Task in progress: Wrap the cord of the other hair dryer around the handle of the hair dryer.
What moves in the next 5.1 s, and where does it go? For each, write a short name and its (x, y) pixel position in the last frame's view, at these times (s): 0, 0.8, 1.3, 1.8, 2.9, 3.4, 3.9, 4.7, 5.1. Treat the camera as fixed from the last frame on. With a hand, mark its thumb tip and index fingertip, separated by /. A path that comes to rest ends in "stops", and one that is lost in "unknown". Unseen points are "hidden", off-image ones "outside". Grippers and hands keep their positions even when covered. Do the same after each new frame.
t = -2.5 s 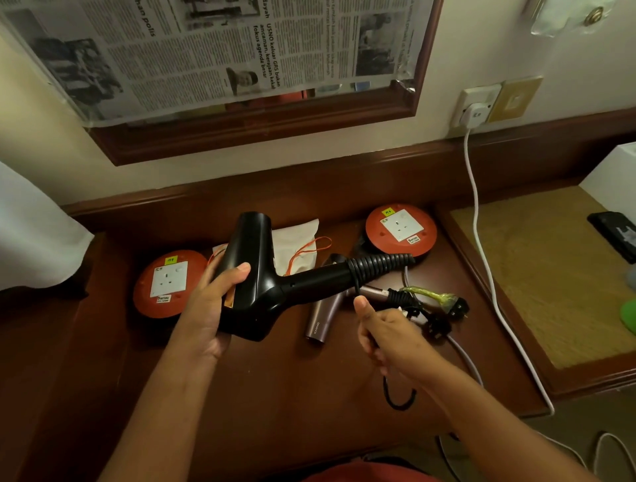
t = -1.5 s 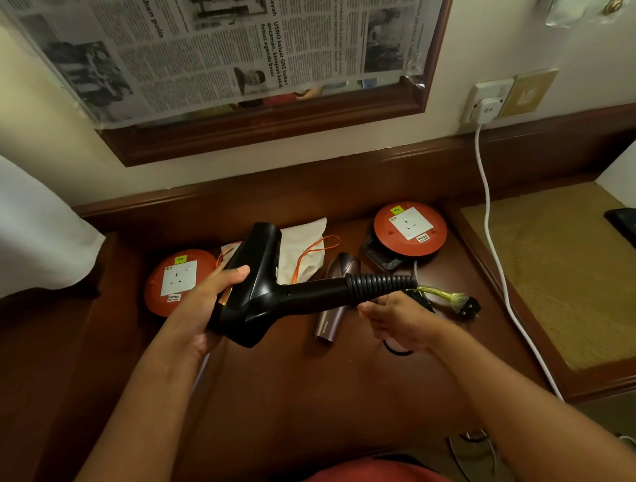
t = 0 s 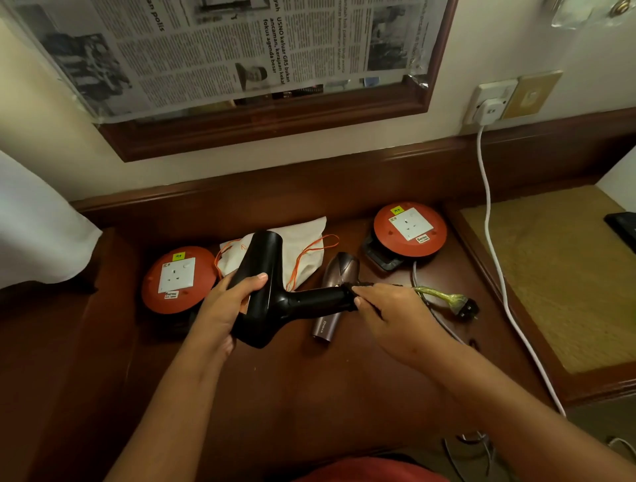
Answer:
black hair dryer with cord: (278, 303) (274, 291) (269, 289) (273, 278) (298, 313) (286, 362) (269, 433) (273, 450) (282, 378)
left hand: (265, 276)/(258, 270) (257, 263)/(251, 256) (252, 263)/(253, 260) (253, 252)/(257, 255) (288, 278)/(294, 282) (279, 331)/(292, 331) (263, 407)/(285, 379) (255, 427)/(279, 380) (273, 357)/(283, 325)
right hand: (356, 295)/(348, 296) (346, 300)/(337, 315) (340, 290)/(337, 301) (346, 274)/(342, 286) (383, 306)/(381, 316) (378, 367)/(406, 374) (372, 458)/outside (364, 438)/(389, 448) (376, 330)/(383, 341)

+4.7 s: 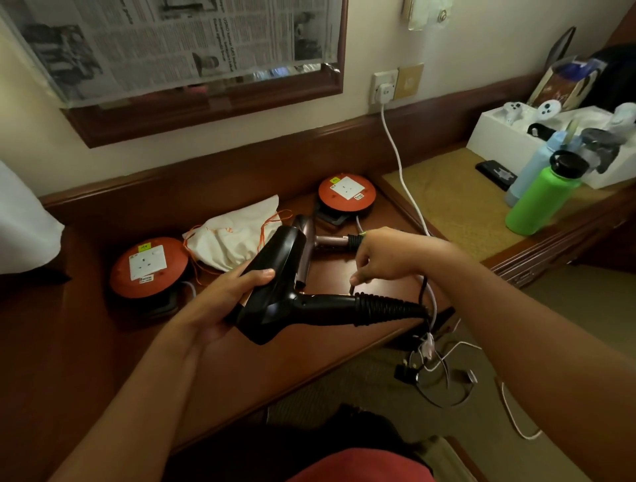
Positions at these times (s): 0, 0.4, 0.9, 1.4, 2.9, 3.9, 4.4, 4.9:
black hair dryer with cord: (288, 304) (285, 251) (278, 223) (253, 221) (259, 212) (268, 208) (265, 196) (265, 187)
left hand: (276, 275)/(281, 262) (281, 216)/(277, 219) (263, 206)/(253, 214) (239, 205)/(232, 210) (243, 183)/(243, 197) (260, 182)/(252, 187) (251, 175)/(242, 181) (247, 168)/(235, 168)
right hand: (349, 280)/(366, 283) (342, 211)/(347, 218) (325, 180)/(325, 191) (314, 211)/(300, 193) (309, 220)/(320, 226) (304, 180)/(321, 171) (311, 171)/(319, 175) (320, 187)/(315, 193)

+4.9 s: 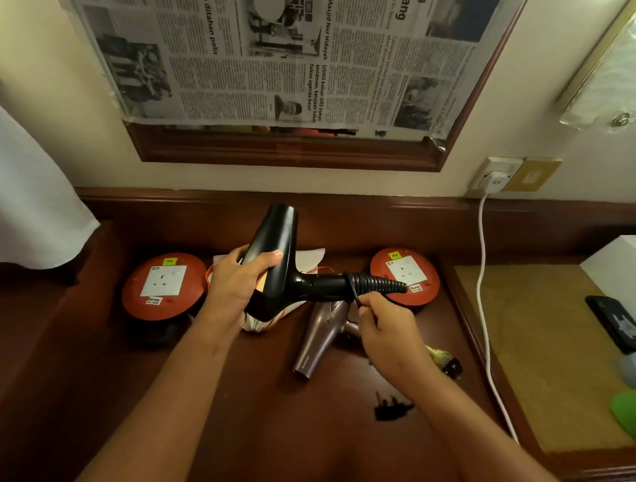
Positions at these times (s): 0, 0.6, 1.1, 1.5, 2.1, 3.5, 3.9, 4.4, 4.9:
black hair dryer with cord: (291, 284) (286, 284) (286, 286) (287, 280) (283, 279) (290, 297) (290, 302) (290, 296) (292, 288)
left hand: (280, 252)/(267, 246) (272, 253)/(270, 255) (275, 255)/(274, 260) (279, 248)/(280, 253) (270, 246)/(279, 257) (287, 269)/(287, 267) (289, 274)/(281, 272) (287, 263)/(277, 258) (285, 255)/(272, 251)
right hand: (362, 309)/(351, 315) (347, 309)/(345, 332) (347, 316)/(340, 328) (344, 316)/(336, 328) (342, 294)/(340, 320) (351, 266)/(369, 270) (348, 274)/(348, 277) (348, 302)/(347, 300) (358, 309)/(338, 322)

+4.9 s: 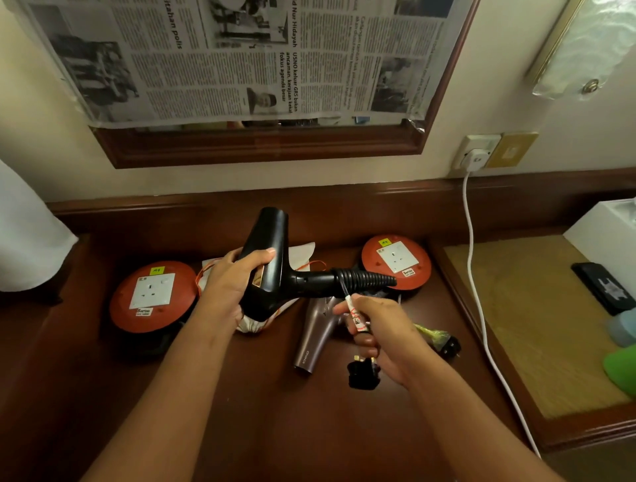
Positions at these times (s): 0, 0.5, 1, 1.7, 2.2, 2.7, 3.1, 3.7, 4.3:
black hair dryer with cord: (284, 282) (282, 287) (272, 280) (264, 282) (270, 302) (286, 304) (293, 305) (283, 293) (277, 307)
left hand: (274, 250)/(260, 248) (271, 254)/(265, 255) (261, 249)/(264, 255) (248, 247)/(261, 258) (261, 264)/(273, 273) (277, 268)/(286, 274) (290, 270)/(290, 269) (277, 261)/(270, 258) (266, 273)/(260, 274)
right hand: (353, 297)/(333, 312) (333, 314)/(321, 322) (332, 313)/(316, 324) (324, 312)/(321, 323) (346, 326)/(346, 331) (340, 296)/(350, 298) (340, 295)/(348, 294) (325, 293)/(332, 285) (330, 302)/(329, 310)

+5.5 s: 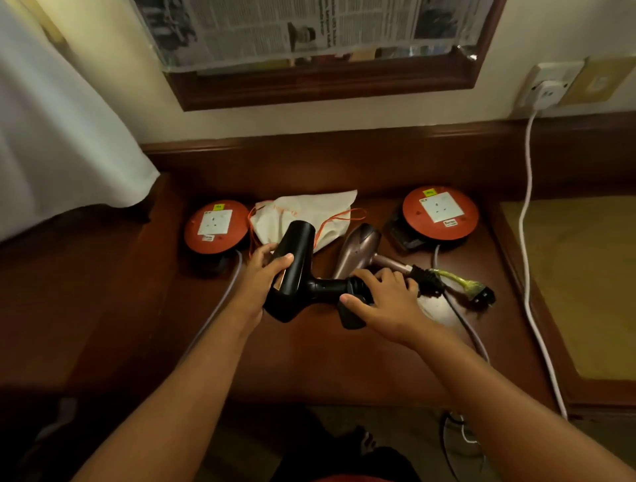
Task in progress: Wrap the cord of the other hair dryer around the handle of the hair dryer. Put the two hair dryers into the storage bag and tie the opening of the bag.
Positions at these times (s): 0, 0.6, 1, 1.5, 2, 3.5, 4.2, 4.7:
black hair dryer with cord: (304, 287) (286, 326) stops
white bag with orange drawstring: (306, 213) (306, 213) (306, 213) (306, 213) (306, 213) (301, 220) (295, 217) (299, 243)
left hand: (292, 256)/(283, 243) (274, 303)/(266, 290) (274, 308)/(266, 297) (277, 307)/(269, 296) (280, 310)/(267, 292) (284, 260)/(289, 247) (283, 242)/(285, 233) (282, 214)/(286, 214)
right hand: (346, 293)/(351, 271) (310, 334)/(324, 312) (306, 337)/(323, 318) (307, 337)/(327, 327) (306, 335)/(324, 319) (296, 259)/(300, 253) (290, 238)/(293, 234) (289, 216)/(290, 209)

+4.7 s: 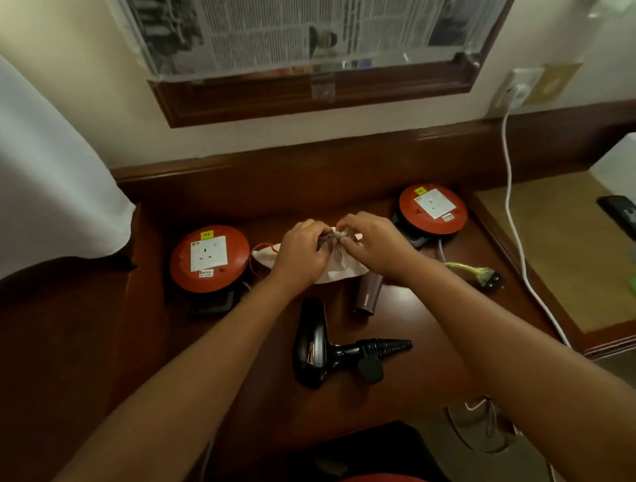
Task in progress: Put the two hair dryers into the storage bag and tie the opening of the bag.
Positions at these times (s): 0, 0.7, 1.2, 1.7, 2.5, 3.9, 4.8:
white bag with orange drawstring: (333, 262) (372, 260) (359, 264) (354, 253) (362, 256) (353, 255) (349, 249)
left hand: (331, 236)/(331, 234) (377, 210)/(374, 212) (358, 212)/(354, 215) (347, 204)/(343, 208) (357, 215)/(345, 227) (329, 203)/(331, 219) (332, 195)/(332, 213)
right hand: (340, 237)/(335, 228) (388, 212)/(387, 213) (365, 214)/(364, 214) (361, 197)/(357, 196) (373, 204)/(369, 204) (385, 201)/(382, 201) (385, 196)/(375, 195)

